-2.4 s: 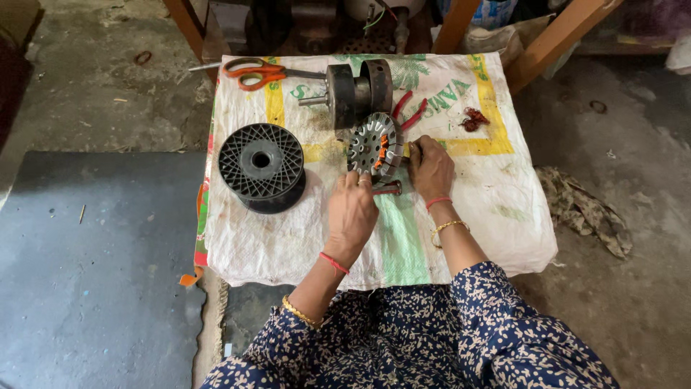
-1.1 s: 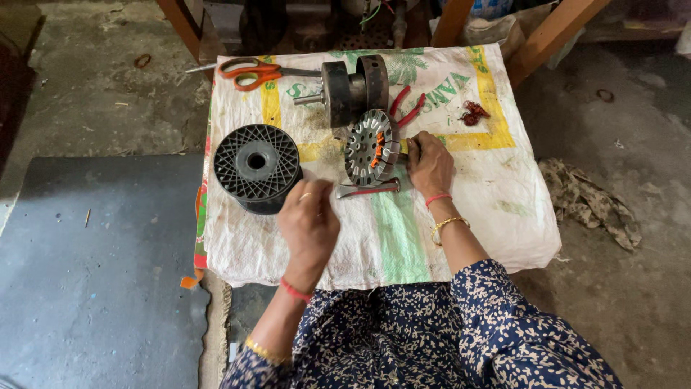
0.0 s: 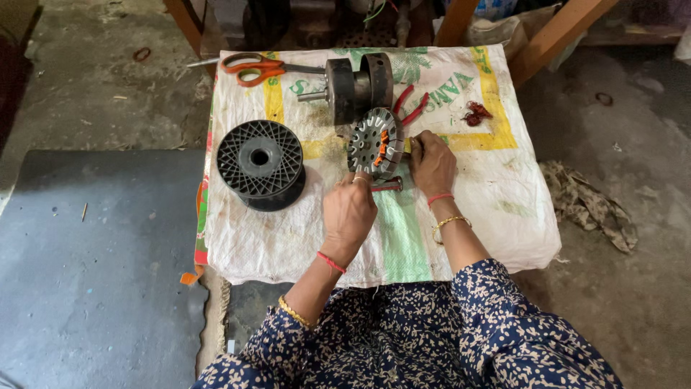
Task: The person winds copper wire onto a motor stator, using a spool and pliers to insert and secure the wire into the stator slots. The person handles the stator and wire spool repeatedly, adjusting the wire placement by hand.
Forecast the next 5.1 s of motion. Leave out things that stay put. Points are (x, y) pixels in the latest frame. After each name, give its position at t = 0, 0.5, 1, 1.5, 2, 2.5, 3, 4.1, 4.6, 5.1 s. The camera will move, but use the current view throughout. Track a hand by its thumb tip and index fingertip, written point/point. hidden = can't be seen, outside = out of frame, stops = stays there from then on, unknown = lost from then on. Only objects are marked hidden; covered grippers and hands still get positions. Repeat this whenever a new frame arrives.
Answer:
thin copper wire strand: (357, 176) (386, 183) (377, 157) (306, 189) (359, 164) (368, 176) (396, 154) (361, 166) (375, 178) (392, 186)
left hand: (364, 186)/(367, 182) (387, 205)/(395, 194) (370, 170)/(376, 165) (312, 207)/(314, 200) (359, 184)/(365, 173) (371, 200)/(376, 189) (395, 165)/(399, 161) (362, 187)/(368, 177) (380, 205)/(386, 191) (401, 213)/(403, 203)

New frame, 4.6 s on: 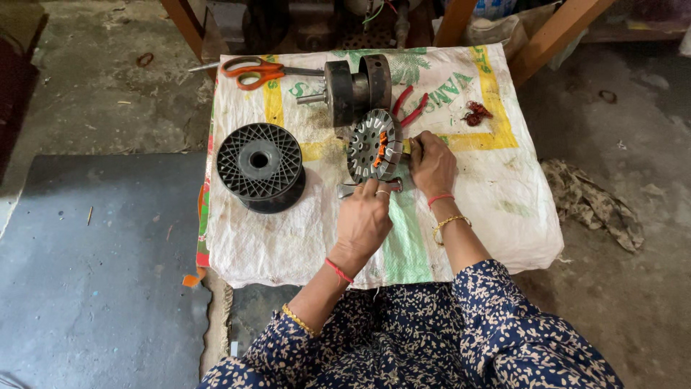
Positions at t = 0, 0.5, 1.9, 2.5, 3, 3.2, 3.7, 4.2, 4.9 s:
thin copper wire strand: (373, 180) (390, 188) (356, 172) (393, 169) (307, 191) (310, 201) (358, 173) (386, 184) (390, 162)
left hand: (378, 208)/(384, 193) (399, 216)/(401, 205) (360, 194)/(365, 182) (400, 191)/(405, 183) (314, 202)/(318, 199) (322, 221)/(323, 210) (365, 191)/(368, 185) (386, 208)/(396, 193) (397, 181)/(403, 176)

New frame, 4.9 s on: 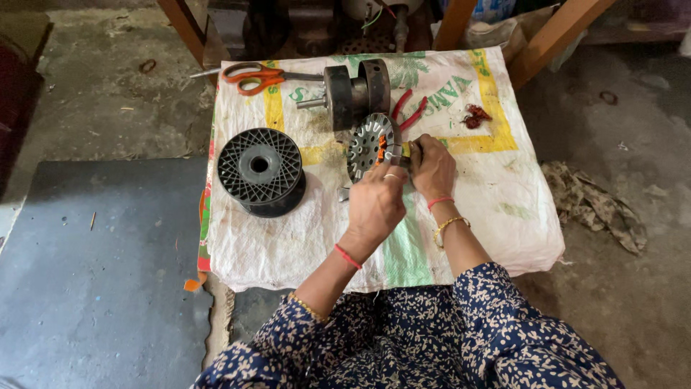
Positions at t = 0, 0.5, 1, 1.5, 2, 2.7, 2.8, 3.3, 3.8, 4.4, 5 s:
thin copper wire strand: (389, 163) (387, 176) (307, 200) (359, 174) (384, 186) (383, 171) (395, 166) (389, 170) (315, 192) (360, 168) (370, 180)
left hand: (396, 182)/(401, 177) (384, 184)/(387, 180) (310, 207)/(311, 207) (364, 191)/(367, 179) (381, 209)/(391, 195) (379, 174)/(380, 173) (389, 171)/(394, 166) (379, 175)/(384, 172) (309, 201)/(314, 197) (370, 181)/(364, 167) (373, 206)/(382, 193)

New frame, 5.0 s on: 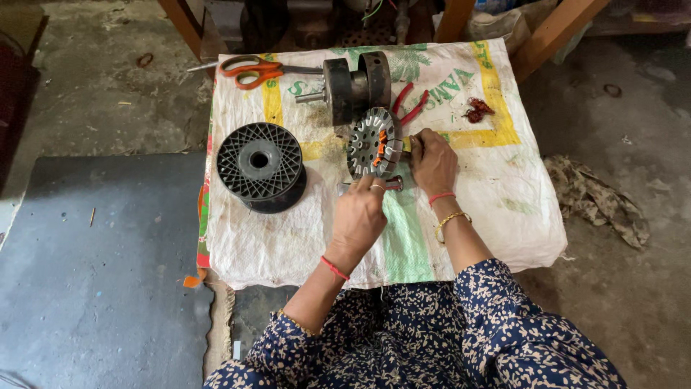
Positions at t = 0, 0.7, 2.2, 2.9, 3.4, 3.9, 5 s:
thin copper wire strand: (369, 176) (333, 157) (369, 174) (355, 164) (362, 139) (350, 153) (322, 178)
left hand: (373, 202)/(381, 189) (332, 158)/(335, 160) (381, 202)/(390, 189) (361, 186)/(366, 173) (371, 159)/(376, 146) (362, 168)/(366, 164) (316, 193)/(323, 176)

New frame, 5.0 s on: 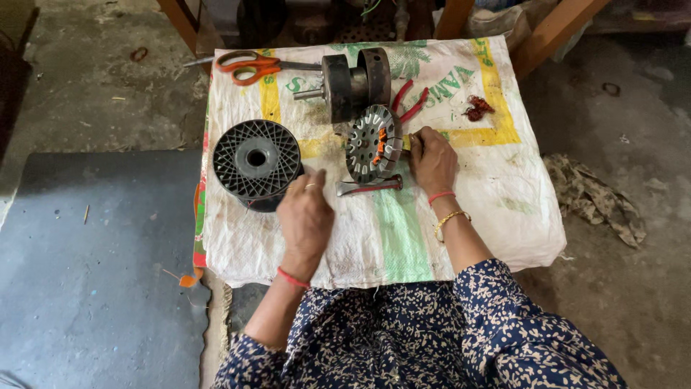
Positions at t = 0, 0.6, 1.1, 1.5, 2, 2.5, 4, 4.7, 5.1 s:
thin copper wire strand: (322, 174) (384, 203) (382, 191) (352, 163) (355, 197) (368, 206) (352, 194) (383, 183) (370, 182)
left hand: (316, 188)/(323, 172) (381, 241)/(397, 228) (366, 204)/(364, 206) (313, 162)/(313, 169) (345, 230)/(317, 166) (370, 187)/(351, 178) (251, 223)/(242, 180) (374, 203)/(382, 198) (357, 199)/(362, 196)
right hand: (415, 136)/(421, 140) (377, 193)/(378, 185) (400, 180)/(404, 182) (389, 158)/(394, 159) (356, 202)/(357, 202) (361, 229)/(356, 223) (362, 201)/(356, 194) (392, 189)/(389, 166) (394, 202)/(376, 172)

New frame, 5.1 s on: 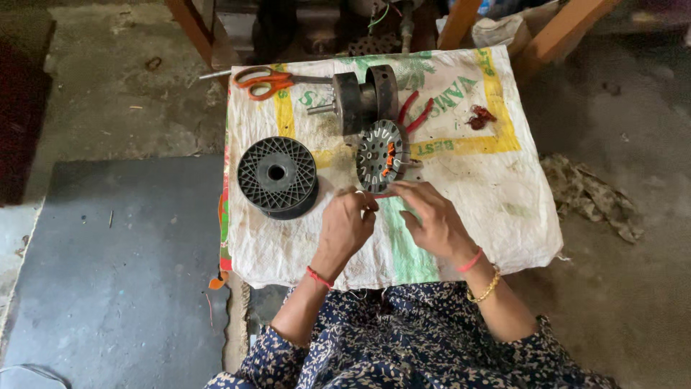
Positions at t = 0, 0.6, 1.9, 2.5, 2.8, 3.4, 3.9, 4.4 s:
thin copper wire strand: (382, 194) (392, 189) (392, 195) (405, 197) (370, 189) (390, 195) (403, 193) (419, 186)
left hand: (369, 210)/(374, 207) (363, 208)/(375, 214) (376, 213)/(378, 222) (368, 221)/(380, 228) (307, 213)/(322, 191) (367, 207)/(377, 226) (363, 240)/(375, 204) (336, 216)/(337, 176)
right hand: (405, 213)/(389, 187) (419, 183)/(417, 179) (411, 195)/(405, 171) (427, 177)/(426, 172) (413, 181)/(411, 173) (417, 198)/(411, 176) (418, 190)/(415, 186) (427, 184)/(425, 181)

